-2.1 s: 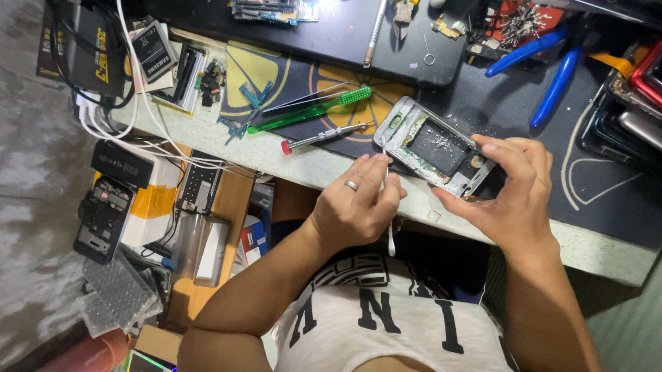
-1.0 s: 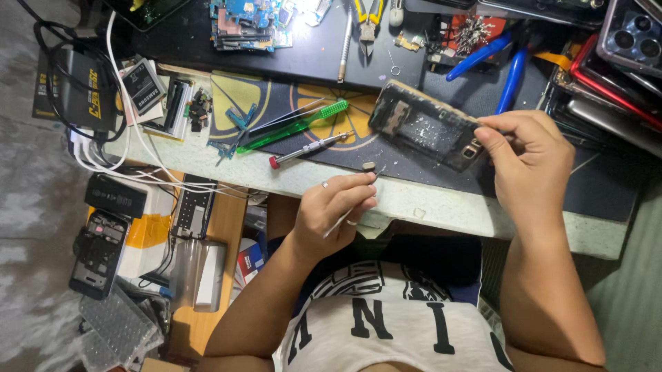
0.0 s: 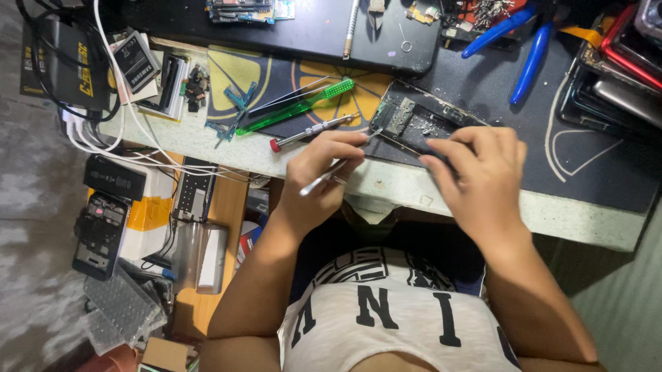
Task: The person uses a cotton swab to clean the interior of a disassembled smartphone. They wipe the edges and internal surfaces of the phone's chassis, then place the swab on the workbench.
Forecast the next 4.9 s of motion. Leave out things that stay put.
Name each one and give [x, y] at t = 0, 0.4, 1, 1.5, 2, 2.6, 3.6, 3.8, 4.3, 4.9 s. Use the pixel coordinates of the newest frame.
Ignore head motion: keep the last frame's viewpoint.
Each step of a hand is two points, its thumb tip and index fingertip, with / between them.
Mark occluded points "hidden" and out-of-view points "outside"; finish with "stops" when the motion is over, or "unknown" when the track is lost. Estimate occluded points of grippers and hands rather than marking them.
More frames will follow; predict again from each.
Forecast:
disassembled smartphone chassis: [426, 128] [429, 130] [428, 128] [423, 131] [420, 127] [418, 127] [416, 128] stops
thin metal swab-like tool: [338, 165] [347, 168] [362, 190] [338, 173] [317, 176] [375, 176] [388, 204] [389, 204] [389, 201] [362, 187]
left hand: [356, 159]/[356, 153] [356, 163]/[361, 154] [371, 177]/[354, 191] [344, 171]/[357, 159] [353, 161]/[357, 159] [373, 175]/[386, 170] [399, 193]/[389, 197] [395, 203]/[393, 193] [401, 215]/[392, 197] [374, 185]/[381, 173]
right hand: [424, 162]/[432, 145] [411, 153]/[418, 145] [411, 154]/[420, 150] [424, 166]/[434, 146] [418, 161]/[440, 119] [420, 164]/[442, 115] [424, 163]/[439, 138] [422, 163]/[434, 156] [416, 164]/[431, 156] [413, 165]/[429, 154]

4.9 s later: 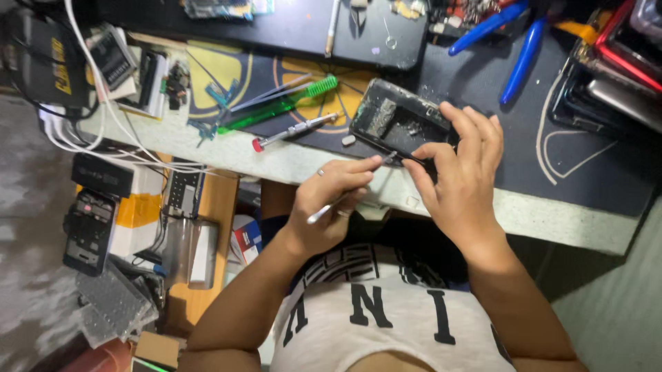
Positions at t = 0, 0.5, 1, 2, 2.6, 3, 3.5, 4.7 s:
disassembled smartphone chassis: [405, 125] [404, 122] [408, 124] [408, 128] [412, 129] [414, 131] [409, 128] [416, 135]
thin metal swab-like tool: [351, 190] [347, 185] [362, 183] [343, 131] [361, 116] [385, 113] [321, 175] [317, 167]
left hand: [364, 188]/[369, 176] [355, 190]/[362, 178] [356, 191]/[375, 173] [356, 120]/[338, 103] [380, 126]/[366, 104] [390, 132]/[387, 110] [359, 159]/[339, 158] [350, 153]/[336, 149]
right hand: [406, 164]/[422, 153] [407, 161]/[418, 155] [408, 162]/[422, 156] [407, 165]/[425, 155] [412, 167]/[417, 167] [411, 167]/[416, 168] [409, 172]/[417, 167] [562, 156]/[553, 166]

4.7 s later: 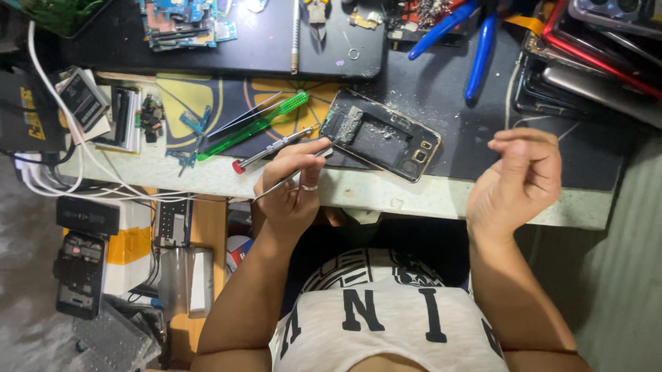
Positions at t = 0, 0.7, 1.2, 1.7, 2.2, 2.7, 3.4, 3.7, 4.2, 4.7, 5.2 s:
disassembled smartphone chassis: [381, 134] [376, 132] [373, 130] [371, 130] [373, 132] [378, 134] [383, 140] [380, 141] [377, 133] [376, 141] [398, 102]
thin metal swab-like tool: [292, 176] [309, 171] [344, 194] [356, 193] [369, 223] [370, 198] [316, 210] [313, 201] [338, 203] [336, 203] [332, 192]
left hand: [322, 158]/[307, 157] [332, 164]/[319, 159] [371, 190]/[356, 185] [383, 184]/[370, 180] [375, 207]/[356, 231] [374, 201]/[382, 191] [337, 199]/[329, 195] [340, 180]/[337, 173] [347, 191]/[355, 174] [345, 193]/[351, 171] [338, 179]/[346, 170]
right hand: [519, 137]/[513, 148] [402, 189]/[421, 133] [403, 183]/[419, 136] [403, 183]/[415, 138] [404, 181]/[416, 139] [407, 185]/[422, 143] [417, 179]/[425, 149] [419, 174]/[424, 155] [406, 177]/[411, 169] [409, 181]/[412, 174] [462, 91]/[453, 89]

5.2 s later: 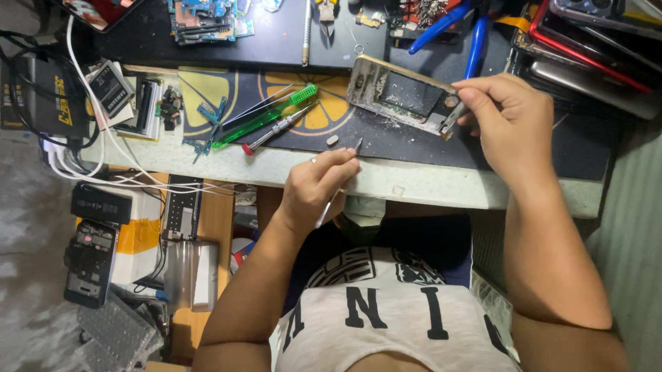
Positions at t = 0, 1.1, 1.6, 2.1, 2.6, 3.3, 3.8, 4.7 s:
disassembled smartphone chassis: [405, 97] [415, 108] [417, 113] [415, 111] [420, 108] [424, 100] stops
thin metal swab-like tool: [339, 184] [371, 152] [390, 146] [403, 142] [395, 115] [399, 146] [401, 147] [388, 92]
left hand: [345, 172]/[354, 162] [384, 137]/[391, 128] [399, 140]/[409, 127] [408, 148]/[413, 137] [394, 115]/[415, 98] [409, 134]/[416, 121] [413, 131]/[418, 121] [405, 89]/[401, 81]
right hand: [466, 88]/[457, 88] [469, 91]/[459, 92] [474, 89]/[460, 95] [468, 92]/[456, 97] [465, 97]/[455, 96] [522, 62]/[466, 77] [501, 63]/[456, 87] [493, 77]/[452, 93]

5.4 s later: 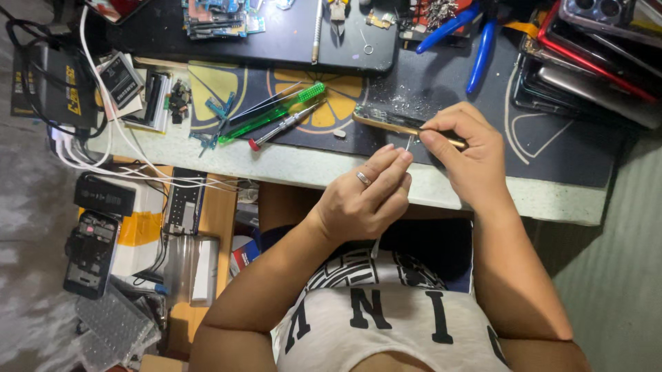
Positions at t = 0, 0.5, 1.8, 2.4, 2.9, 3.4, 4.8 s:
disassembled smartphone chassis: [408, 124] [401, 129] [403, 122] [410, 125] [409, 116] [413, 107] [424, 106]
thin metal swab-like tool: [392, 196] [388, 199] [382, 167] [378, 148] [362, 178] [371, 171] [403, 155]
left hand: [403, 190]/[401, 177] [396, 185]/[397, 180] [384, 161]/[391, 154] [388, 144]/[383, 140] [374, 165]/[383, 163] [378, 161]/[386, 153] [416, 135]/[402, 142]
right hand: [423, 136]/[427, 131] [417, 149]/[420, 139] [417, 140]/[421, 137] [418, 140]/[427, 132] [427, 128]/[432, 129] [433, 111]/[441, 112] [451, 74]/[449, 98]

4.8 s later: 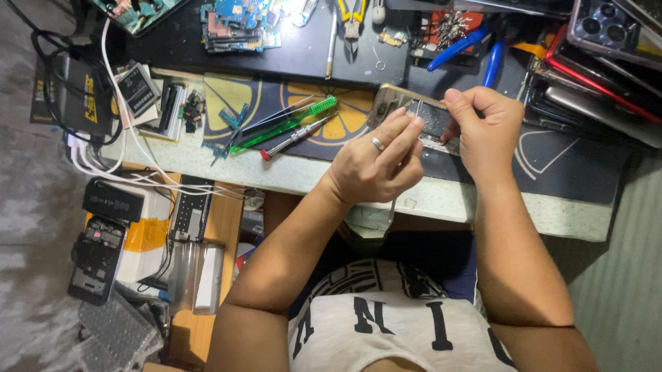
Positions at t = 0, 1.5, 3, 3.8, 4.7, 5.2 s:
disassembled smartphone chassis: [424, 120] [427, 119] [412, 137] [429, 120] [421, 131] [429, 131]
thin metal swab-like tool: [404, 165] [390, 147] [376, 192] [374, 150] [456, 190] [489, 154]
left hand: [417, 146]/[404, 153] [404, 132]/[410, 126] [406, 186]/[389, 187] [404, 140]/[399, 134] [425, 182]/[426, 167] [290, 113]/[284, 112]
right hand: [450, 90]/[448, 112] [445, 97]/[450, 119] [411, 155]/[413, 142] [448, 119]/[437, 97] [440, 158]/[438, 151] [449, 136]/[455, 141]

